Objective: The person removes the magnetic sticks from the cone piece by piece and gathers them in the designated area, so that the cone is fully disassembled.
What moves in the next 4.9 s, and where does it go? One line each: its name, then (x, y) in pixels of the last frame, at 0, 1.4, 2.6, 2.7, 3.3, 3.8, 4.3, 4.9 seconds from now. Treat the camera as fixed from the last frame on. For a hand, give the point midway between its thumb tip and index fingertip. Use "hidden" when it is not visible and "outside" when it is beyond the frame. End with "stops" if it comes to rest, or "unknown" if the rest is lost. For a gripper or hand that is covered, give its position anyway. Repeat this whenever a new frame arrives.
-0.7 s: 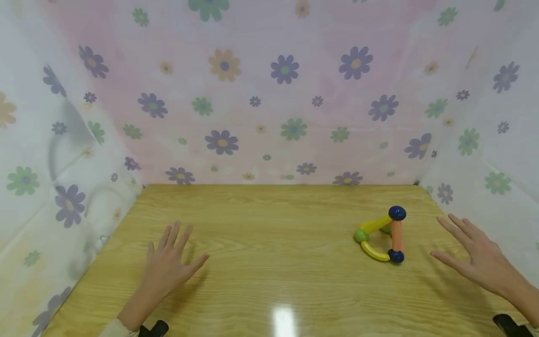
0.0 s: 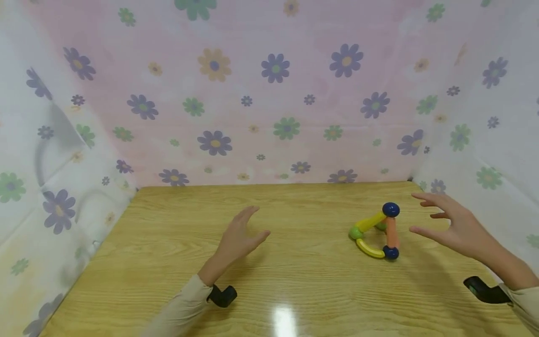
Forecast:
dark blue magnetic ball: (391, 210) (389, 209) (388, 209) (388, 208) (399, 201) (402, 202) (394, 206) (394, 209)
left hand: (270, 220) (390, 216) stops
right hand: (418, 212) (390, 211) (392, 209) (392, 207) (402, 202) (405, 202) (400, 206) (398, 208)

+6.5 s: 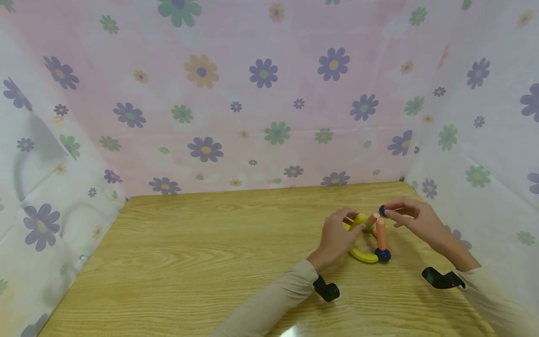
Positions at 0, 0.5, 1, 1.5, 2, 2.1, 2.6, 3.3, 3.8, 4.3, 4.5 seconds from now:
straight orange magnetic stick: (373, 219) (373, 219) (373, 219) (373, 219) (373, 219) (373, 219) (366, 222) (372, 227) (366, 226) (374, 233) (377, 236)
straight orange magnetic stick: (381, 234) (381, 235) (384, 236) (394, 243) (401, 252) (402, 255) (398, 274) (386, 286) (365, 291) (324, 283) (319, 281)
straight yellow magnetic stick: (354, 224) (343, 227) (331, 228) (325, 234) (324, 240) (324, 240) (326, 241) (319, 227) (314, 223) (321, 215) (322, 212)
ring of curved magnetic sticks and balls: (366, 242) (366, 242) (366, 242) (366, 242) (366, 242) (366, 242) (358, 243) (358, 247) (350, 246) (340, 249) (338, 248)
left hand: (369, 221) (352, 222) (339, 226) (331, 235) (330, 241) (329, 242) (335, 241) (372, 248) (366, 249) (363, 251) (367, 251)
right hand: (392, 212) (384, 225) (388, 227) (404, 238) (414, 253) (415, 256) (407, 280) (385, 241) (371, 220) (382, 225) (386, 231)

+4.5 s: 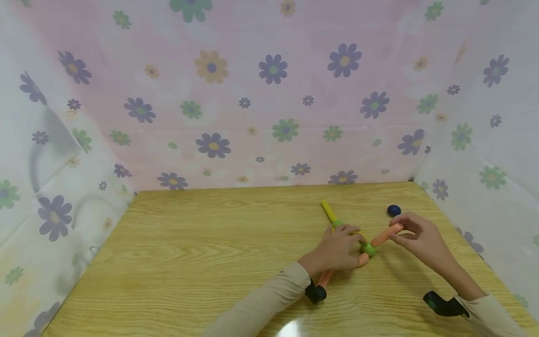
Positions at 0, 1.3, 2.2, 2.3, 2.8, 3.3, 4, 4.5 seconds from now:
straight orange magnetic stick: (387, 235) (383, 253) (398, 241) (400, 240) (415, 228) (423, 219) stops
straight orange magnetic stick: (325, 280) (311, 275) stops
straight yellow magnetic stick: (329, 211) (322, 209) (319, 209) stops
ring of curved magnetic sticks and balls: (345, 247) (337, 243) stops
right hand: (395, 231) (389, 258) (408, 246) (412, 244) (431, 231) (439, 220) stops

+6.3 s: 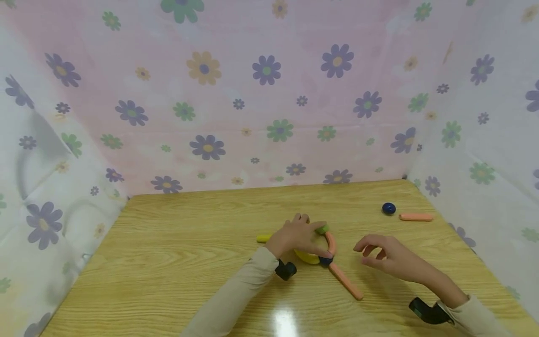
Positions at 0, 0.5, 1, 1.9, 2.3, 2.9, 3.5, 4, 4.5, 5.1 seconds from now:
straight orange magnetic stick: (346, 281) (348, 260) (352, 253) (355, 253) (353, 252) (364, 242) (375, 238) (389, 238) (402, 236) (415, 229)
straight yellow magnetic stick: (269, 239) hidden hidden hidden hidden (279, 295) stops
ring of curved magnetic sticks and balls: (312, 243) (305, 245) (305, 247) (310, 250) (307, 248) (301, 246) stops
left hand: (334, 239) (322, 233) (331, 255) (337, 250) (334, 244) (329, 239) stops
right hand: (364, 256) (355, 265) (359, 254) (367, 254) (366, 256) (377, 246) (393, 240) (405, 237) (419, 235) (432, 228)

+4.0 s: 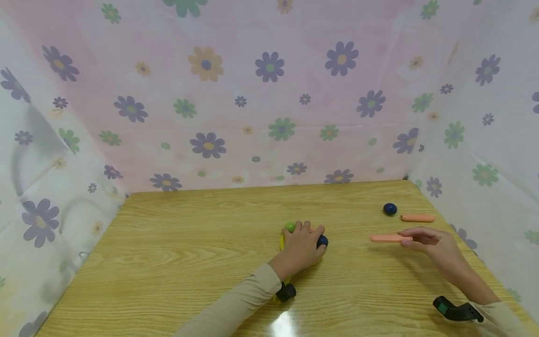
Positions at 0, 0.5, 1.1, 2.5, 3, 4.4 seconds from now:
straight orange magnetic stick: (392, 239) (405, 237) (417, 230) (423, 230) stops
straight yellow magnetic stick: (280, 295) (280, 295) (280, 295) (284, 295) (310, 302) (342, 291)
ring of curved magnetic sticks and balls: (302, 245) (301, 246) (302, 246) (300, 246) (302, 252) (297, 262)
left hand: (330, 239) (330, 239) (330, 239) (327, 239) (317, 244) (322, 272)
right hand: (407, 238) (421, 236) (434, 229) (437, 229) (428, 223) (353, 280)

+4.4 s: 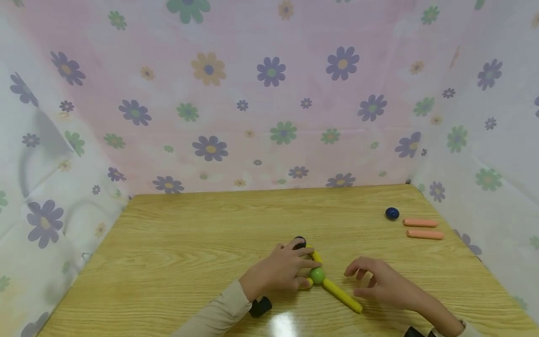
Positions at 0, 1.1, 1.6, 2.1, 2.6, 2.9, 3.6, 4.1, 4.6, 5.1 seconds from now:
straight yellow magnetic stick: (343, 296) (331, 274) (330, 274) (329, 277) (328, 277) (330, 278) (345, 271) (368, 265) (386, 260) (403, 254)
ring of curved magnetic sticks and balls: (298, 265) (285, 263) (284, 263) (285, 264) (285, 264) (286, 264) (279, 259) stops
left hand: (323, 276) (314, 263) (313, 262) (313, 261) (313, 261) (315, 261) (308, 254) stops
right hand: (354, 284) (342, 281) (341, 284) (341, 288) (341, 290) (342, 290) (357, 282) (384, 268) (402, 260) (418, 254)

